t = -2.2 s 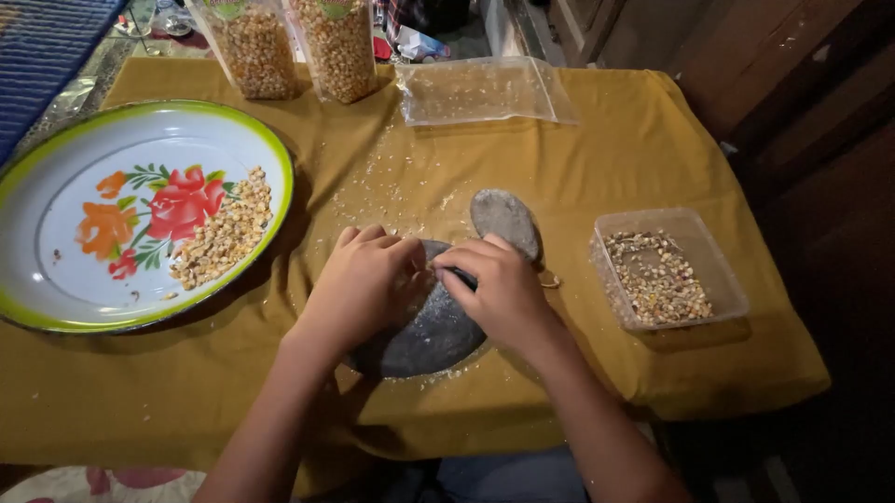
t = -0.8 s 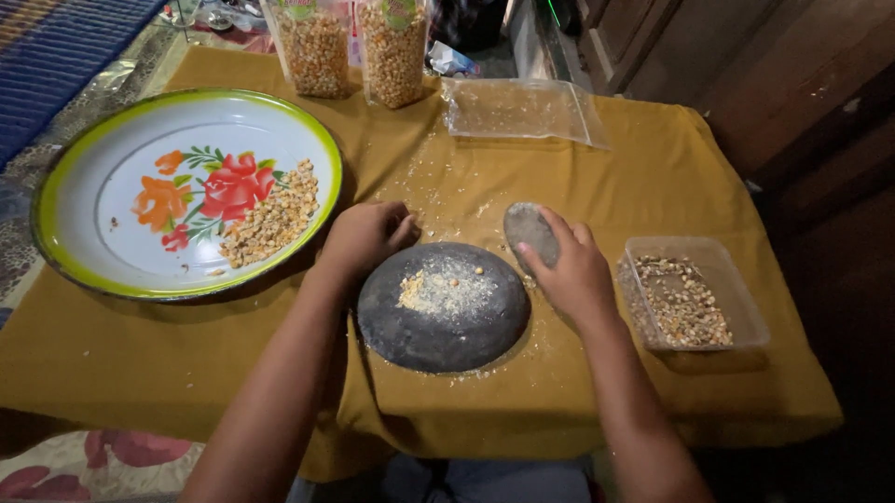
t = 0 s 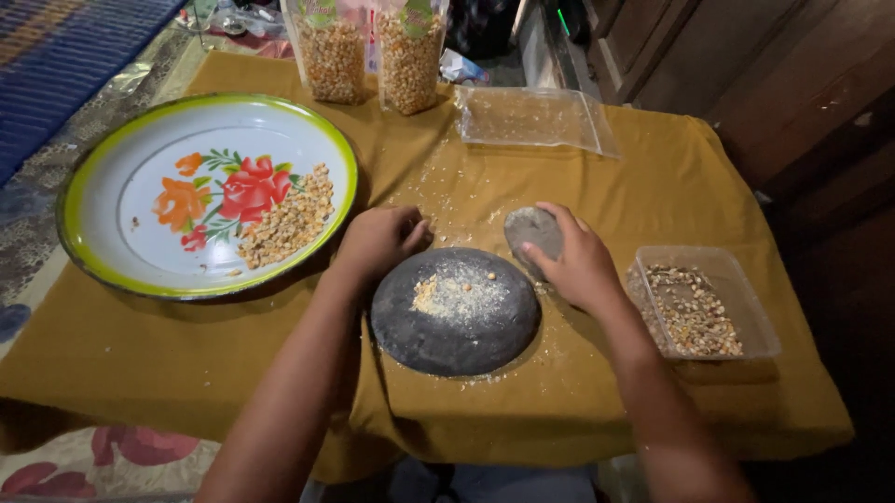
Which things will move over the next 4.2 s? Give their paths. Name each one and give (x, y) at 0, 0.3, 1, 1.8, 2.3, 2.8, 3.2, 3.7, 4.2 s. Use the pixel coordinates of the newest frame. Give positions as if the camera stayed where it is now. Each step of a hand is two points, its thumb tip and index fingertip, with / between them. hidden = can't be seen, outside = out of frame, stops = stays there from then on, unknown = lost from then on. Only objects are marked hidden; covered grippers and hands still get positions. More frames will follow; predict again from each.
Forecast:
small grey oval stone: (536, 242) (524, 251) (519, 260) (490, 260) (494, 261) (484, 265) (477, 276) (529, 232) (531, 235)
left hand: (430, 225)/(419, 229) (430, 226)/(421, 229) (431, 226)/(419, 228) (429, 227)/(419, 228) (430, 227)/(419, 228) (428, 228)/(417, 228) (429, 228)/(419, 230) (429, 226)/(419, 229) (381, 376)/(409, 339)
right hand: (526, 254)/(540, 208) (520, 260)/(512, 219) (517, 266)/(511, 225) (490, 272)/(480, 229) (493, 272)/(479, 227) (486, 276)/(475, 235) (478, 284)/(462, 245) (530, 229)/(539, 191) (533, 227)/(541, 202)

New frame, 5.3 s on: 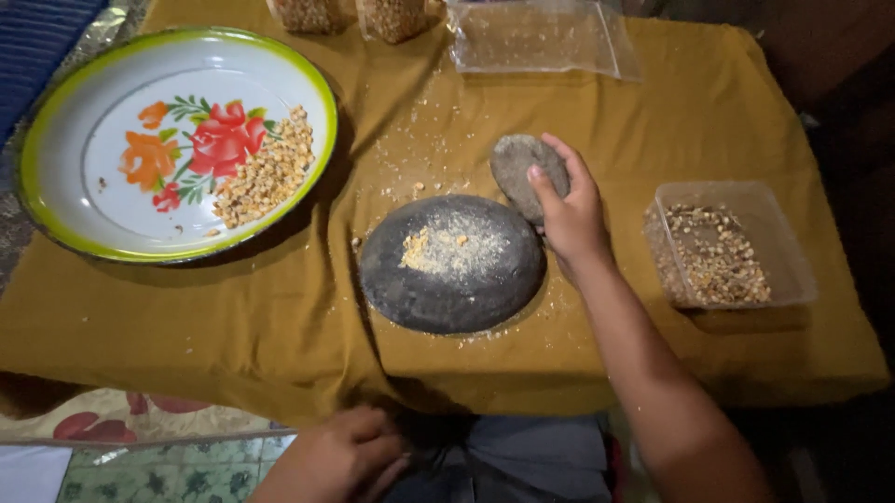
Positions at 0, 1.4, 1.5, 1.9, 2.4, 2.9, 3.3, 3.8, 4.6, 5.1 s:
small grey oval stone: (530, 176) (531, 177) (531, 176) (532, 175) (532, 192) (520, 201) (509, 211) (511, 211) (544, 180) (550, 182)
left hand: (411, 458)/(390, 456) (467, 222)/(472, 215) (450, 195)/(453, 192) (424, 165)/(432, 166) (427, 169)/(427, 174) stops
right hand: (533, 169)/(540, 137) (539, 170)/(548, 138) (539, 169)/(549, 139) (526, 175)/(550, 133) (524, 212)/(541, 149) (516, 226)/(523, 163) (506, 229)/(511, 171) (508, 228)/(514, 172) (550, 173)/(557, 144) (538, 182)/(550, 157)

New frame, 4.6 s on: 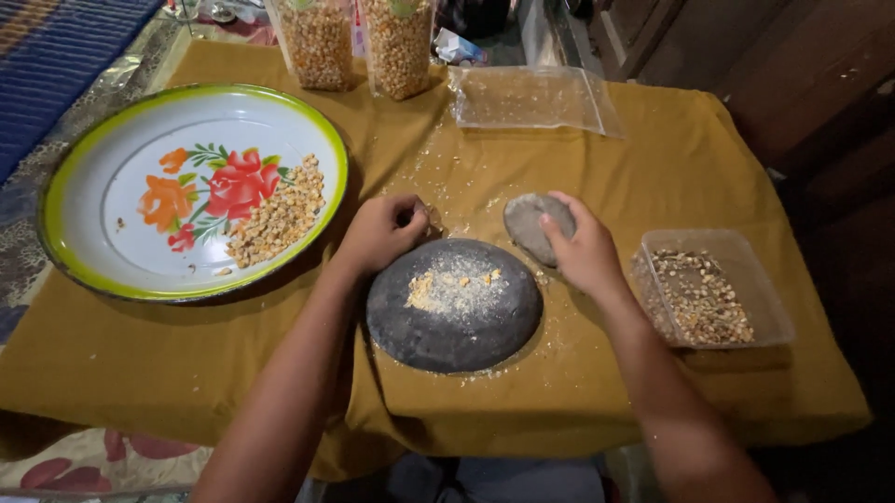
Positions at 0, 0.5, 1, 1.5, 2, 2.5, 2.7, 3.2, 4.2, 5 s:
left hand: (430, 215)/(430, 219) (428, 214)/(427, 219) (430, 216)/(428, 218) (430, 215)/(428, 219) (430, 215)/(430, 219) (430, 214)/(429, 219) (430, 215)/(427, 219) (429, 216)/(427, 220) (438, 244)/(448, 237) (460, 298)/(458, 287)
right hand: (545, 221)/(550, 194) (534, 229)/(545, 206) (491, 277)/(498, 267) (501, 278)/(491, 262) (493, 276)/(484, 270) (488, 280)/(485, 279) (487, 280)/(486, 279) (439, 232)/(437, 225) (484, 206)/(477, 203) (544, 215)/(545, 197)

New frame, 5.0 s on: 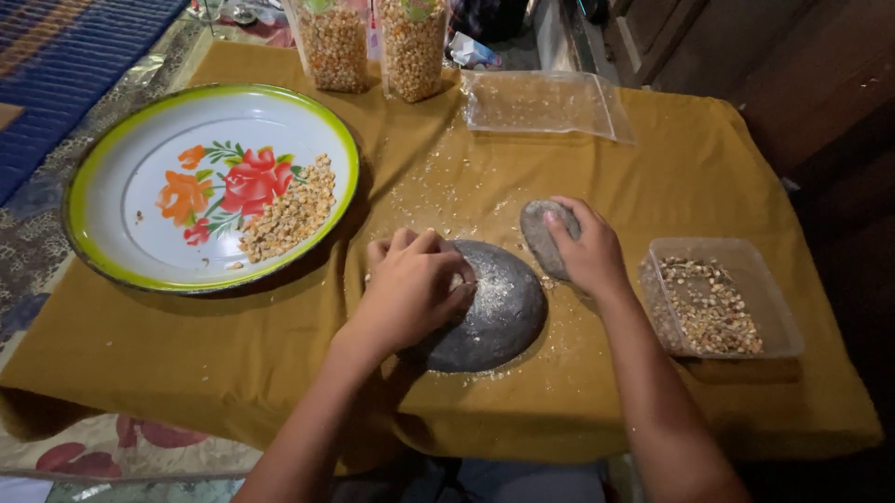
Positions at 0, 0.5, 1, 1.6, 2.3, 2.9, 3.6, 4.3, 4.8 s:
left hand: (463, 298)/(461, 288) (372, 217)/(372, 210) (295, 195)/(287, 194) (426, 221)/(428, 218) (425, 224)/(425, 213) (422, 224)/(422, 217) (423, 224)/(421, 217) (683, 320)/(682, 306) (679, 307)/(674, 301)
right hand: (549, 219)/(551, 201) (547, 222)/(551, 201) (547, 225)/(552, 202) (546, 225)/(551, 202) (548, 221)/(552, 200) (640, 204)/(636, 188) (689, 288)/(681, 283) (704, 296)/(693, 275) (708, 296)/(695, 286)

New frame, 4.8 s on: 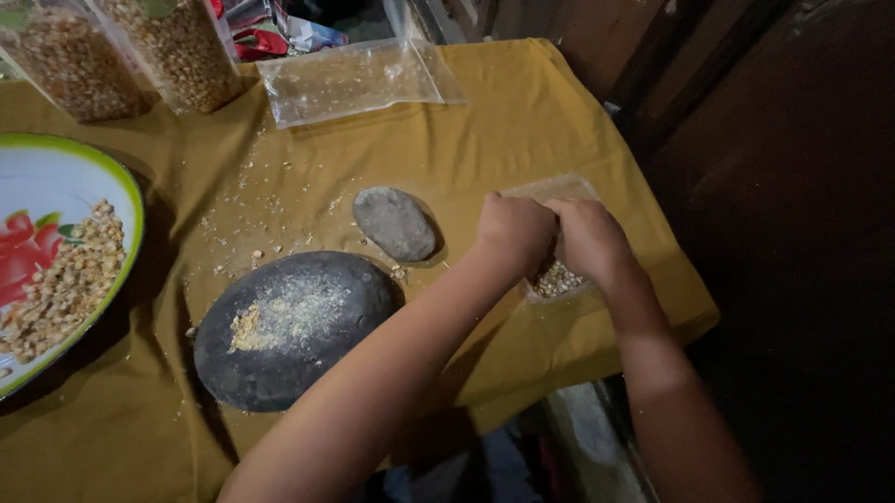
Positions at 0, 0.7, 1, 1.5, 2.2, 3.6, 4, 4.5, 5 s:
small grey oval stone: (394, 224) (394, 224) (394, 224) (394, 224) (393, 225) (354, 254) (327, 275) (322, 281) (312, 270)
left hand: (539, 254)/(534, 249) (517, 246)/(511, 233) (328, 291)/(328, 271) (310, 323)/(297, 315) (253, 244)/(264, 239) (262, 244)/(265, 238) stops
right hand: (561, 236)/(549, 229) (546, 203)/(543, 197) (448, 248)/(441, 240) (322, 301)/(313, 297) (395, 228)/(404, 192) (351, 280)/(338, 214) (326, 297)/(301, 244) (319, 303)/(294, 255) (313, 293)/(285, 239)

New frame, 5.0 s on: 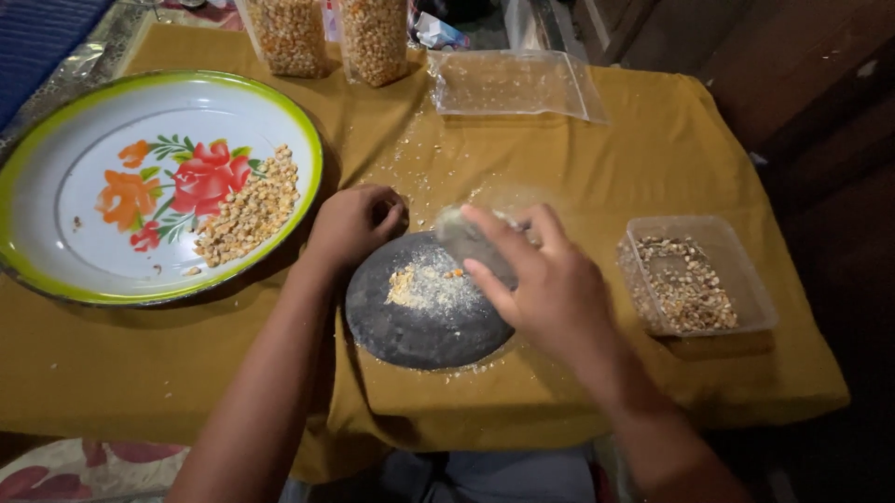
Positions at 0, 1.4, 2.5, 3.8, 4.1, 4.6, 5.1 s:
small grey oval stone: (478, 245) (472, 249) (477, 245) (466, 259) (480, 241) (515, 234) (511, 239)
left hand: (404, 212)/(401, 207) (403, 210)/(402, 208) (402, 213)/(402, 209) (402, 210)/(400, 207) (402, 211)/(402, 208) (391, 276)/(402, 267) (438, 310)/(435, 299)
right hand: (471, 266)/(465, 211) (465, 271)/(456, 222) (472, 266)/(467, 213) (458, 273)/(441, 229) (474, 261)/(469, 205) (510, 238)/(526, 191) (506, 240)/(524, 194)

